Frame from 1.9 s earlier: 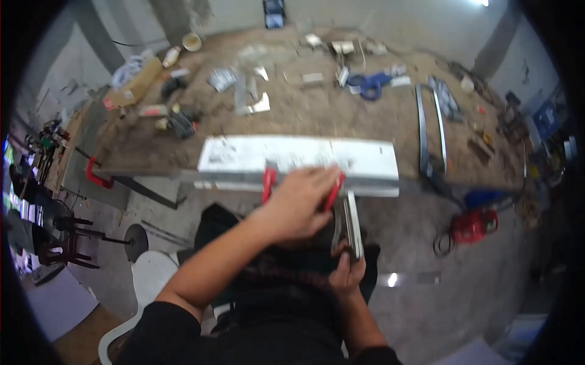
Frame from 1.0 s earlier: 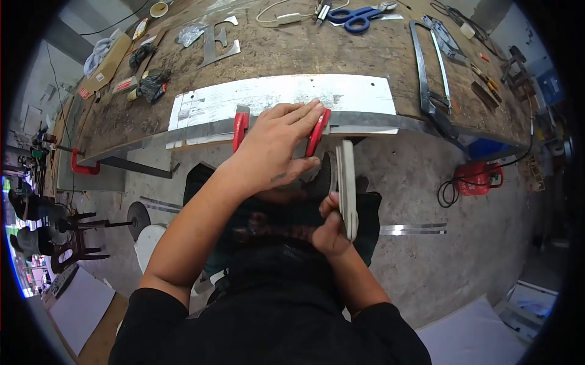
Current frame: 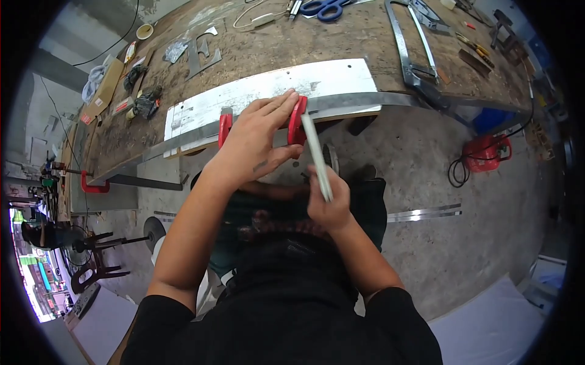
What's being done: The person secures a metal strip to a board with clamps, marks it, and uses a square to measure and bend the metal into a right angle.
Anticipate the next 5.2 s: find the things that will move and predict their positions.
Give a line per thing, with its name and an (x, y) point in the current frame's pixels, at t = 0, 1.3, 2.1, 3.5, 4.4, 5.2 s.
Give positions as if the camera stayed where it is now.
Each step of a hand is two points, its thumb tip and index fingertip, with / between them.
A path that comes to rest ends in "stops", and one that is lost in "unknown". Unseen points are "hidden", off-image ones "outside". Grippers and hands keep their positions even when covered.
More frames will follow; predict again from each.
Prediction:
metal try square: (317, 161) (335, 190) (237, 194) (263, 76) stops
left hand: (296, 153)/(300, 93) (296, 152)/(294, 99) (210, 237)/(235, 156) (312, 146)/(302, 92) (304, 120)/(302, 93) (313, 127)/(300, 91)
right hand: (315, 181)/(312, 170) (331, 222)/(329, 196) (253, 249)/(254, 189) (299, 96)/(286, 105) (312, 122)/(302, 117) (303, 138)/(301, 125)

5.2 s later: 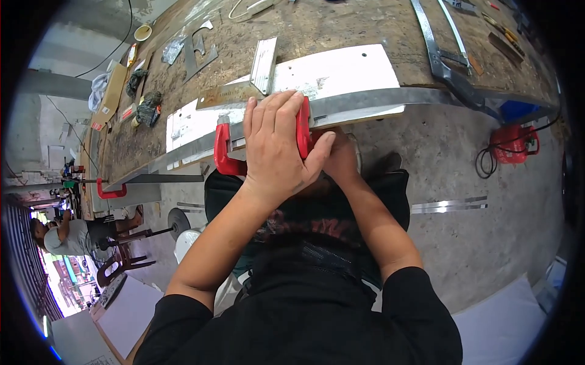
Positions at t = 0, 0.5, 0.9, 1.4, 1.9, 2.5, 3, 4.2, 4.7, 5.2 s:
red C-clamp: (303, 128) (307, 130) (310, 130) (313, 131) (310, 130) (309, 128) (309, 129) (312, 126) stops
left hand: (321, 136)/(301, 95) (298, 156)/(296, 94) (284, 131)/(301, 101) (285, 128)/(301, 100) (287, 128)/(300, 102) (313, 161)/(300, 100) stops
right hand: (317, 138)/(314, 123) (311, 128)/(304, 117) (311, 124)/(307, 118) (310, 124)/(306, 118) (312, 124)/(307, 119) (310, 131)/(305, 122) (311, 125)/(307, 121) (312, 129)/(306, 124) (327, 133)/(312, 125) (325, 141)/(309, 129)

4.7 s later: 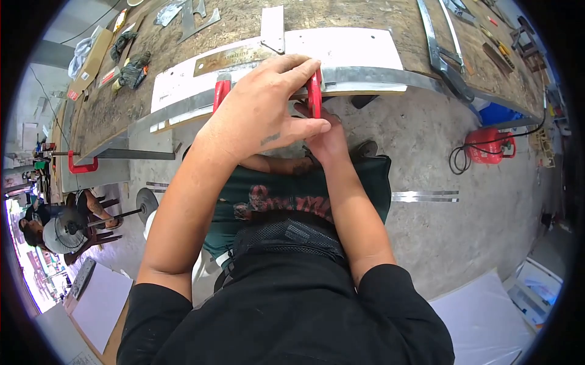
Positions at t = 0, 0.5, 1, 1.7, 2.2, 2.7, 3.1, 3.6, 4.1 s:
right hand: (321, 107)/(306, 98) (318, 114)/(302, 102) (318, 104)/(303, 97) (315, 105)/(304, 107) (308, 120)/(305, 106) (300, 120)/(305, 115) (299, 120)/(304, 101) stops

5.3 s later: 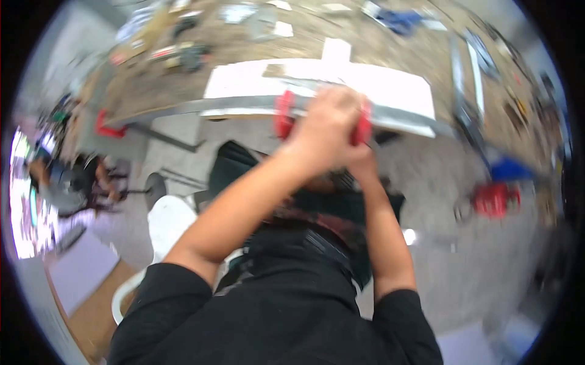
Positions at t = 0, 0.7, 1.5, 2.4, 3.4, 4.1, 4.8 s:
metal try square: (331, 62) (331, 62) (331, 62) (324, 37) (291, 142) (293, 119) (283, 117)
left hand: (361, 146)/(367, 102) (366, 150)/(359, 92) (359, 145)/(365, 92) (309, 37)/(313, 31) (280, 156)/(287, 142) (231, 193)/(225, 174) (233, 198)/(228, 181)
right hand: (342, 146)/(346, 133) (355, 133)/(358, 119) (337, 144)/(343, 124) (383, 199)/(389, 191) (287, 195)/(301, 163) (283, 177)/(295, 167) (279, 175)/(294, 169)

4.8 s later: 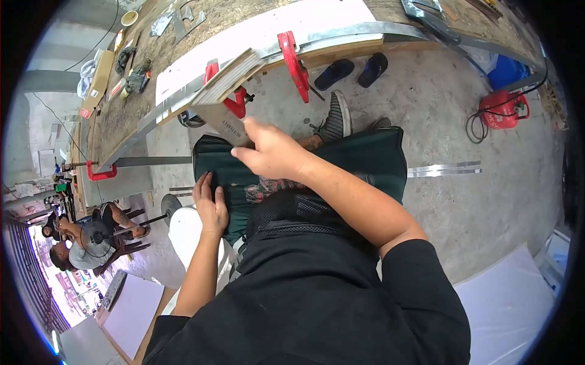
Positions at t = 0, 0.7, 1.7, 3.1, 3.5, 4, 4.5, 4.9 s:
metal try square: (219, 91) (231, 86) (227, 152) (212, 54) (214, 48) (206, 57) (208, 56) (184, 63)
right hand: (236, 147)/(252, 135) (237, 148)/(251, 137) (264, 183)/(269, 171) (216, 115)/(226, 113) (210, 110)/(218, 112) (200, 107)/(204, 118) (205, 100)/(204, 112) (198, 118)/(204, 129)

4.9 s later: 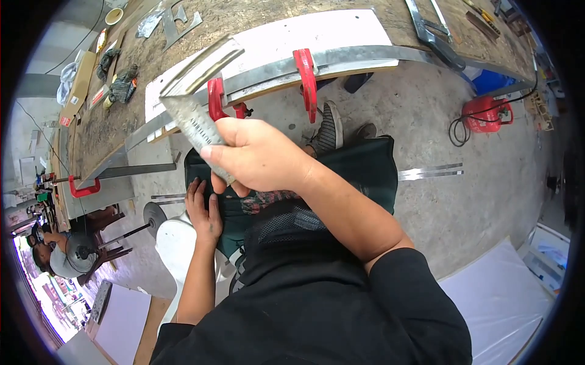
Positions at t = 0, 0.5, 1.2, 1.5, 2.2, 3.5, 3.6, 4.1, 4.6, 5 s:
metal try square: (190, 82) (192, 121) (197, 141) (195, 154) (185, 152) (190, 53) stops
left hand: (213, 196)/(204, 183) (215, 197)/(206, 184) (216, 201)/(203, 188) (218, 205)/(204, 188) (176, 201)/(186, 177) (313, 141)/(292, 110) (322, 134)/(296, 103) (325, 104)/(319, 92) (338, 96)/(333, 100) (328, 87)/(325, 105)
right hand: (207, 148)/(214, 159) (225, 190)/(236, 191) (237, 209)/(249, 208) (235, 217)/(246, 215) (231, 240)/(244, 226) (325, 100)/(315, 101) (323, 99)/(310, 100) (320, 94)/(304, 91) (324, 85)/(304, 81) (324, 85)/(309, 79)

